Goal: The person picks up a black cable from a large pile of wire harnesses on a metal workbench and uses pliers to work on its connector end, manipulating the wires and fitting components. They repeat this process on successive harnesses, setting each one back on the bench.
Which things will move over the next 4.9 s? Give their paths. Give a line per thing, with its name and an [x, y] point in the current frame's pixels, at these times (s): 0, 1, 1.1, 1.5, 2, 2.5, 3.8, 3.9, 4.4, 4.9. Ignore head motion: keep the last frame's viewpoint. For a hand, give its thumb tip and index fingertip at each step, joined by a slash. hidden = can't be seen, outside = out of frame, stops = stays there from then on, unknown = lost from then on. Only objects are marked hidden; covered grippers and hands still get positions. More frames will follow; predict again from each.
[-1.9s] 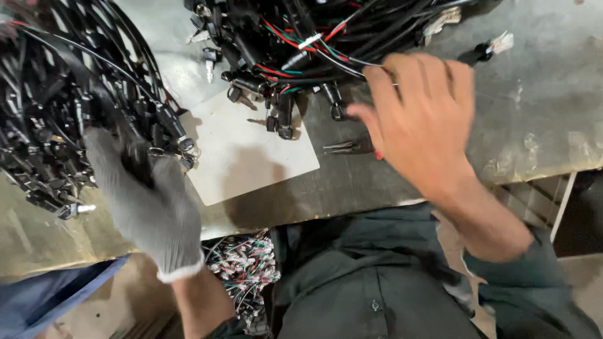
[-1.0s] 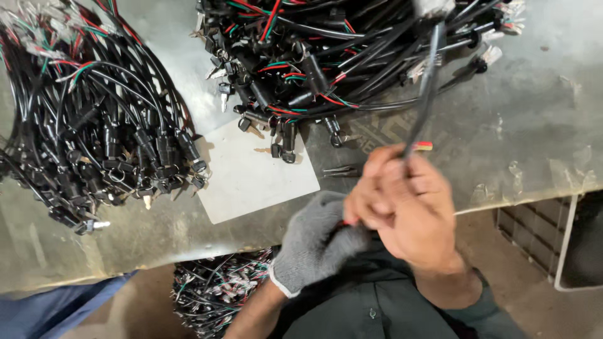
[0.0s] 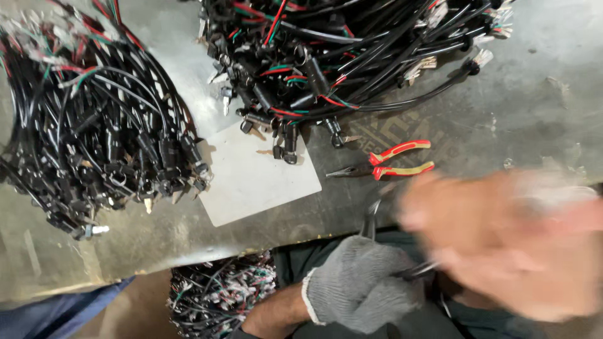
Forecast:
red and yellow needle-nose pliers: [379, 166] [379, 166] [379, 166] [379, 166] [379, 166] [379, 166] [406, 169] [425, 169] [368, 201] [359, 198]
black key-switch wire harness: [419, 269] [264, 215] [264, 216] [268, 162] [288, 152] [262, 200] [329, 133] [376, 129] [394, 132] [354, 126]
left hand: [409, 297]/[415, 275] [345, 218]/[312, 177] [347, 217]/[309, 166] [342, 204]/[322, 170] [344, 214]/[312, 163] [354, 229]/[357, 193] [329, 211]/[340, 195] [334, 221]/[351, 205] [330, 228]/[313, 177] [346, 225]/[324, 181]
right hand: [474, 229]/[424, 247] [355, 208]/[351, 181] [360, 206]/[351, 181] [358, 205]/[356, 178] [354, 199]/[348, 199] [350, 221]/[331, 201] [380, 196]/[397, 163] [375, 203]/[376, 179] [350, 203]/[366, 190] [356, 213]/[355, 183]

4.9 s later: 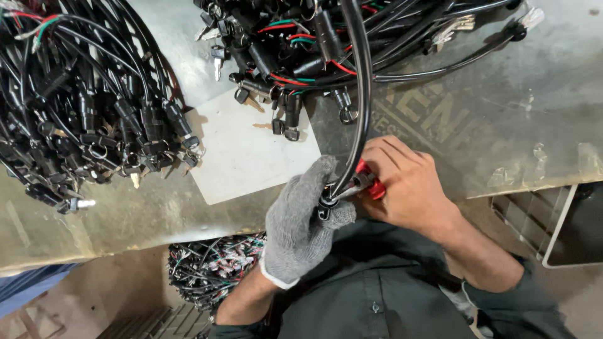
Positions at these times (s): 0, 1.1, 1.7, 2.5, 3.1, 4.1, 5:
red and yellow needle-nose pliers: [366, 182] hidden [378, 188] [374, 164] [383, 141] stops
black key-switch wire harness: [365, 99] [450, 136] [421, 103] [374, 116] hidden hidden hidden
black key-switch wire harness: [415, 76] [415, 76] [415, 76] [415, 76] [433, 121] [289, 221] [303, 102]
left hand: [349, 207]/[327, 161] [361, 246]/[358, 179] [349, 207]/[338, 149] [333, 209]/[309, 161] [283, 177]/[247, 142] [296, 235]/[301, 199] [318, 175]/[336, 149]
right hand: [359, 193]/[361, 162] [350, 188]/[368, 179] [367, 185]/[383, 173] [349, 170]/[377, 144] [360, 171]/[347, 167] [293, 231]/[301, 207] [389, 155]/[366, 103]

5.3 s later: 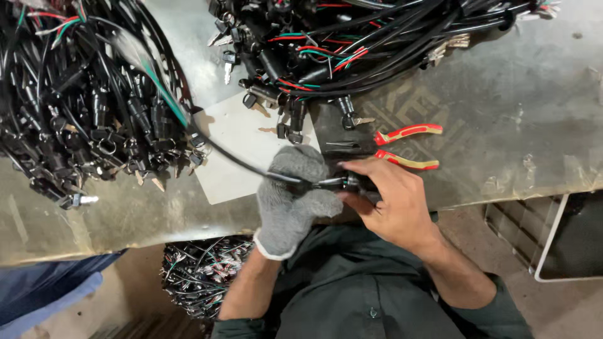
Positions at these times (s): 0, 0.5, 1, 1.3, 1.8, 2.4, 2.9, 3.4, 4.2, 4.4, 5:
red and yellow needle-nose pliers: [383, 147] [383, 147] [383, 147] [383, 147] [383, 147] [383, 147] [383, 147] [388, 184] [375, 194] [379, 199] [374, 196]
black key-switch wire harness: [253, 169] [239, 208] [247, 192] [254, 184] [280, 133] [267, 179] [248, 103] [420, 130] [403, 117] [418, 125] [430, 129]
left hand: [346, 202]/[326, 171] [324, 209]/[312, 185] [351, 206]/[342, 186] [350, 204]/[326, 151] [353, 206]/[342, 166] [349, 225]/[352, 209] [320, 194]/[323, 170] [342, 217]/[350, 176] [356, 217]/[335, 167] [345, 214]/[335, 177] [351, 240]/[354, 178]
right hand: [340, 197]/[352, 167] [360, 198]/[352, 175] [364, 194]/[357, 170] [361, 196]/[361, 170] [360, 200]/[348, 196] [345, 230]/[327, 216] [354, 194]/[385, 143] [374, 188]/[376, 169] [358, 189]/[372, 175] [371, 196]/[382, 186] [344, 189]/[366, 177]

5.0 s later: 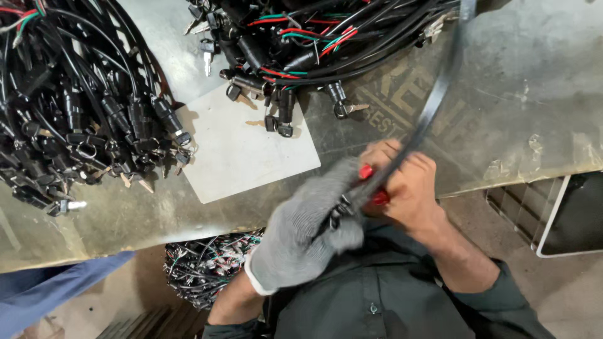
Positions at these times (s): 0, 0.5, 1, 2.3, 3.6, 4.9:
red and yellow needle-nose pliers: [371, 186] [370, 176] [384, 133] stops
black key-switch wire harness: [429, 113] [429, 106] [70, 88] hidden hidden hidden
black key-switch wire harness: hidden hidden hidden [290, 212] [244, 152] [266, 115]
left hand: [350, 232]/[350, 169] [340, 196]/[330, 139] [165, 147]/[61, 126] [209, 222]/[228, 173] [329, 186]/[326, 164] [333, 197]/[292, 147]
right hand: [341, 179]/[363, 166] [359, 179]/[366, 158] [344, 87]/[338, 58] [305, 221]/[308, 200] [359, 174]/[344, 167] [364, 176]/[355, 154]

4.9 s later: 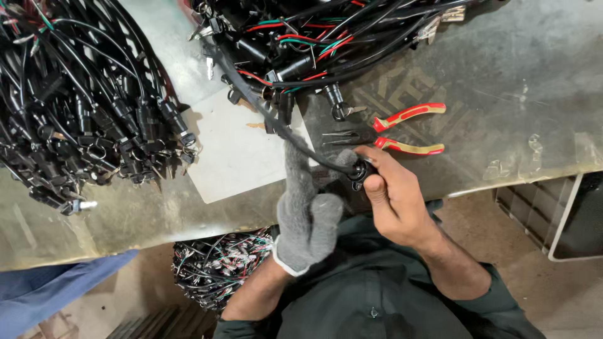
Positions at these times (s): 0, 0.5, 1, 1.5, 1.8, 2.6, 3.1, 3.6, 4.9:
red and yellow needle-nose pliers: [382, 134] [382, 134] [382, 134] [385, 133] [446, 143] [372, 179] [381, 187] [377, 191] [394, 127]
black key-switch wire harness: [269, 118] [286, 121] [317, 103] [298, 96] [417, 96] [404, 106] [424, 104] [455, 153] hidden
left hand: [334, 197]/[293, 149] [356, 200]/[358, 167] [349, 198]/[354, 185] [317, 186]/[324, 161] [353, 203]/[371, 179] [357, 213]/[333, 161] [337, 206]/[340, 170] [369, 247]/[369, 175] [326, 150]/[270, 101]
right hand: [365, 177]/[356, 155] [364, 189]/[351, 174] [362, 209]/[342, 174] [371, 163]/[396, 118] [385, 164]/[389, 142] [365, 188]/[368, 163] [367, 188]/[377, 170] [337, 189]/[365, 178] [357, 86]/[359, 91]

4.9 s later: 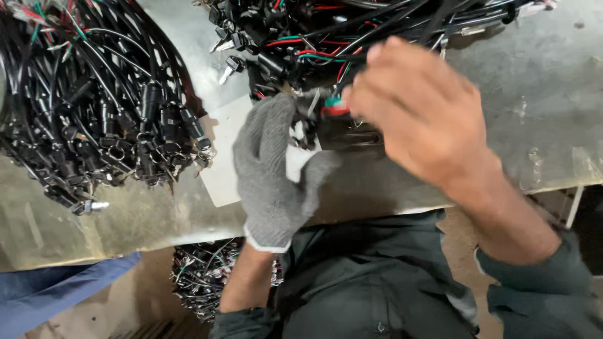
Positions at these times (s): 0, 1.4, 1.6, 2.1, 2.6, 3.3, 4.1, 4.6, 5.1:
black key-switch wire harness: [415, 57] [304, 290] [317, 219] [462, 273] [323, 104] [256, 216] [290, 138] [271, 246] [299, 101]
left hand: [335, 158]/[285, 108] [303, 189]/[330, 179] [233, 213]/[281, 202] [436, 305]/[439, 286] [329, 190]/[343, 172] [361, 215]/[344, 199] [369, 207]/[362, 167] [355, 248]/[360, 230] [342, 196]/[347, 162]
right hand: [368, 98]/[369, 101] [322, 285]/[307, 263] [319, 229]/[323, 219] [573, 312]/[552, 291] [366, 183]/[349, 149] [388, 198]/[373, 171] [379, 202]/[370, 192] [376, 251]/[346, 229] [357, 222]/[366, 172]

